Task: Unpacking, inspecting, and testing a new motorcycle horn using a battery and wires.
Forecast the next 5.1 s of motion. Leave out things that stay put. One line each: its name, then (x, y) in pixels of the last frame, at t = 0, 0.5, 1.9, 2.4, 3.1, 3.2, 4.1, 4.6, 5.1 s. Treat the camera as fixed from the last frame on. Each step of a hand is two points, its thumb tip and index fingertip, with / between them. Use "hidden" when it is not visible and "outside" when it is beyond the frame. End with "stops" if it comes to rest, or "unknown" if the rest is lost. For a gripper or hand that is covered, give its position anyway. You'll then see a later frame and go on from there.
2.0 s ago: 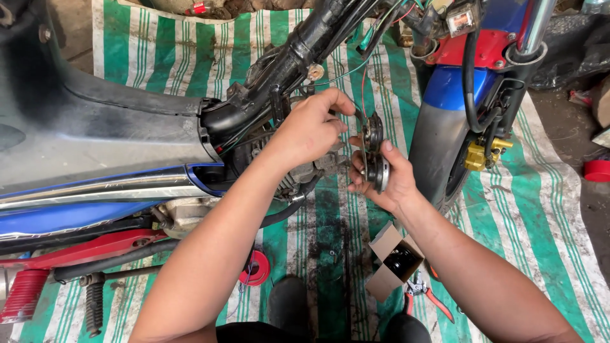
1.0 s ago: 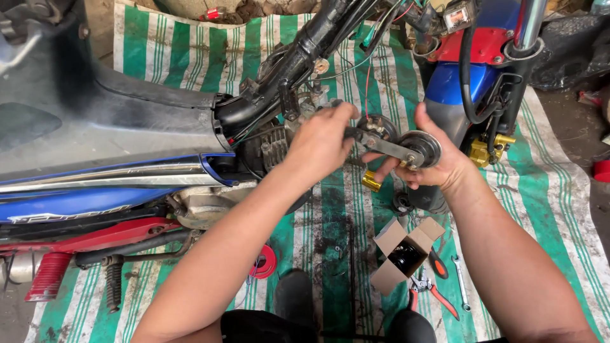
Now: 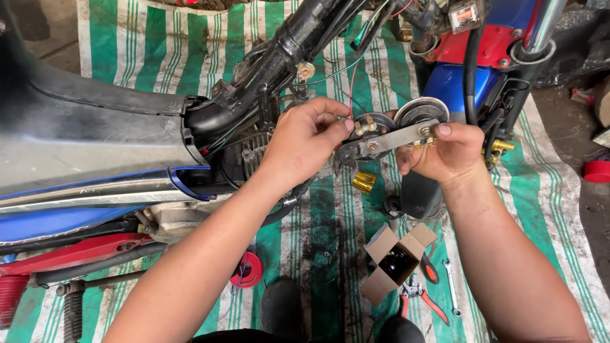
twin round horns on metal bracket: (395, 135) (393, 136) (392, 145) (404, 159) (399, 156) (398, 156) (416, 155) (411, 163) (410, 159)
left hand: (342, 128)/(349, 118) (339, 125)/(347, 115) (333, 127)/(341, 110) (363, 132)/(378, 127) (357, 125)/(370, 126) (358, 127)/(369, 127) (373, 126)/(378, 121) (385, 129)/(386, 129) (372, 132)/(379, 129)
right hand: (447, 130)/(403, 116) (445, 136)/(401, 114) (445, 137)/(391, 121) (432, 157)/(419, 148) (430, 153)/(420, 149) (430, 154)/(419, 148) (441, 156)/(436, 152) (423, 173)/(421, 144) (447, 156)/(430, 150)

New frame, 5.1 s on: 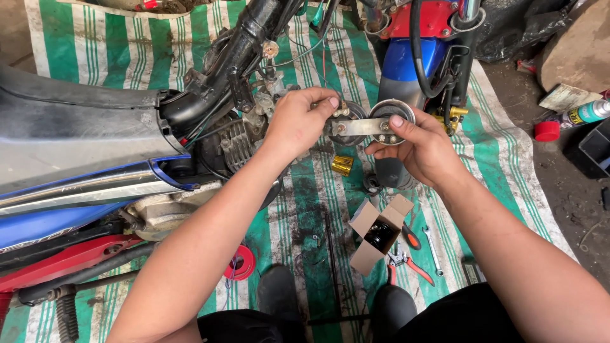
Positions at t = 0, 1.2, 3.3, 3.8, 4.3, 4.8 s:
twin round horns on metal bracket: (366, 124) (361, 129) (349, 131) (349, 122) (360, 113) (365, 118)
orange-handled wire stripper pliers: (401, 263) (401, 263) (401, 263) (389, 266) (496, 227) (363, 236)
left hand: (329, 103)/(336, 100) (328, 95)/(334, 97) (308, 104)/(312, 104) (300, 78)/(309, 91) (307, 75)/(316, 88) (314, 81)/(325, 90)
right hand: (396, 117)/(383, 114) (386, 116)/(373, 112) (420, 256)/(414, 251) (403, 273)/(407, 269) (517, 242)/(502, 233) (410, 197)/(347, 214)

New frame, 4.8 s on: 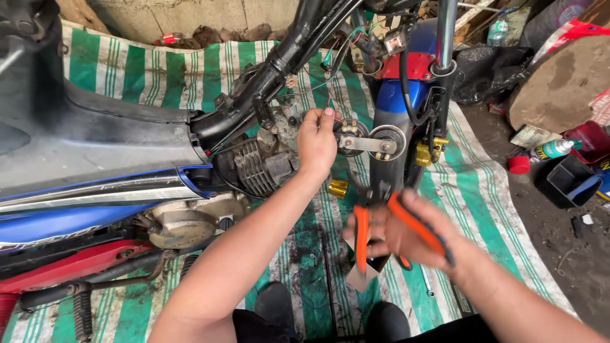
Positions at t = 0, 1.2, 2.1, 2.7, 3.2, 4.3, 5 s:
twin round horns on metal bracket: (368, 142) (379, 137) (359, 150) (351, 156) (344, 153) (351, 159) (381, 199)
orange-handled wire stripper pliers: (381, 212) (361, 151) (386, 177) (377, 155) (367, 151) (363, 151) (430, 208)
left hand: (329, 111)/(336, 119) (339, 114)/(342, 120) (329, 116)/(335, 120) (333, 153)/(340, 118) (334, 151)/(334, 100) (344, 160)/(339, 110) (361, 192)/(365, 165)
right hand: (409, 197)/(357, 214) (374, 162)/(358, 150) (387, 200)/(371, 167) (387, 184)/(377, 151) (380, 179)/(370, 137) (367, 175)/(375, 154) (435, 225)/(427, 194)

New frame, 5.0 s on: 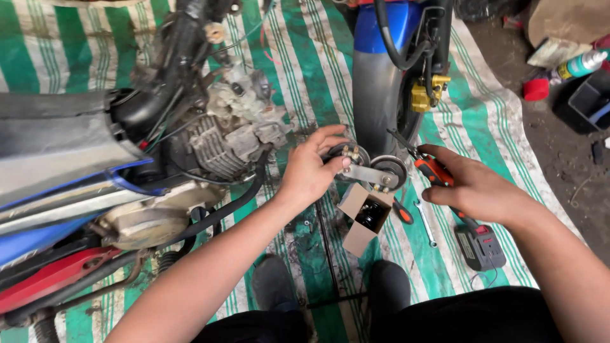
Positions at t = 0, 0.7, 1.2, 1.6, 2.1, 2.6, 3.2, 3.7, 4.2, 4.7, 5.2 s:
twin round horns on metal bracket: (368, 170) (415, 221) (404, 234) (425, 235) (450, 234) (445, 247) (462, 252) (469, 251) (529, 266) (535, 275) (524, 281)
orange-handled wire stripper pliers: (431, 169) (519, 244) (420, 276) (407, 276) stops
left hand: (343, 164)/(344, 130) (396, 206)/(400, 193) (387, 232)/(382, 222) (408, 245)/(401, 231) (403, 244)/(405, 232) (400, 255)/(396, 257) (416, 259)/(412, 258) (439, 246)/(434, 243) (437, 253)/(434, 242) (448, 237)/(471, 219) (507, 253)/(504, 231)
right hand: (435, 196)/(425, 155) (518, 259)/(512, 224) (425, 297)/(425, 262) (441, 260)/(434, 231) (459, 236)/(454, 222) (446, 245)/(446, 236) (464, 251)/(459, 241) (464, 255)/(469, 237) (534, 264)/(520, 257) (554, 276)/(532, 264) (542, 278)/(528, 267)

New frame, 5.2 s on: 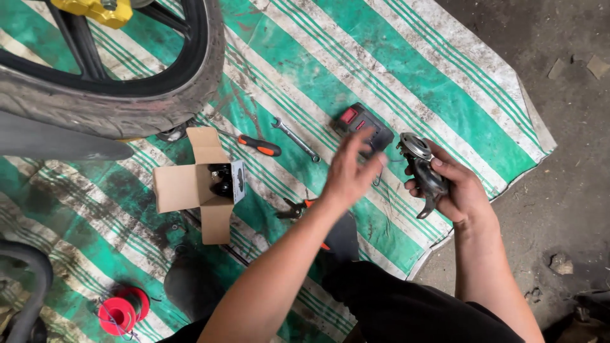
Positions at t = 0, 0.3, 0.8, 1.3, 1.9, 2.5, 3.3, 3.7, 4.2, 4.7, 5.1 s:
twin round horns on metal bracket: (420, 170) (384, 167) (414, 144) (419, 151) (452, 196) outside outside outside outside outside outside
black battery pack with wires: (365, 129) (365, 129) (365, 129) (371, 136) (297, 238) outside outside outside outside stops
left hand: (383, 165)/(374, 129) (389, 193)/(376, 158) (345, 129)/(348, 106) (351, 138)/(359, 118) (278, 281)/(263, 200) outside outside outside outside outside outside
right hand: (436, 162)/(425, 142) (415, 162)/(406, 155) (429, 154)/(416, 139) (450, 155)/(425, 150) (512, 217)/(465, 194) outside outside outside outside (331, 182)/(333, 175) (306, 191)/(314, 190)

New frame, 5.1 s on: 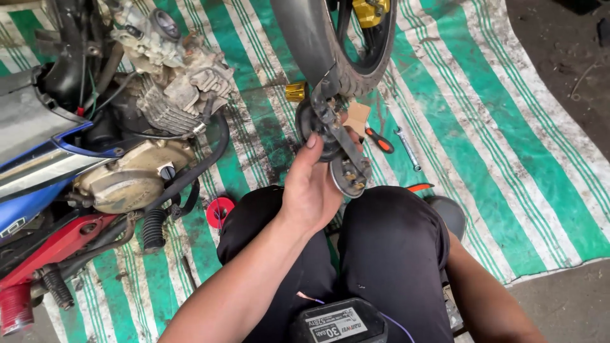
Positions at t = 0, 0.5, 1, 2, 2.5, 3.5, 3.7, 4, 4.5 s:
twin round horns on metal bracket: (334, 143) (335, 161) (357, 158) (351, 158) (355, 174) (369, 195) stops
left hand: (310, 137)/(346, 118) (314, 141)/(334, 130) (336, 136)/(350, 130) (287, 131)/(359, 115) (280, 138)/(384, 117) (312, 150)/(406, 136) (318, 149)/(407, 138) stops
right hand: (410, 181)/(413, 186) (425, 157)/(427, 151) (359, 203)/(372, 151) (422, 171)/(416, 158) (421, 175)/(411, 159) (433, 190)/(429, 173) (425, 189)/(424, 188) (452, 176)/(443, 175) (429, 200)/(424, 194)

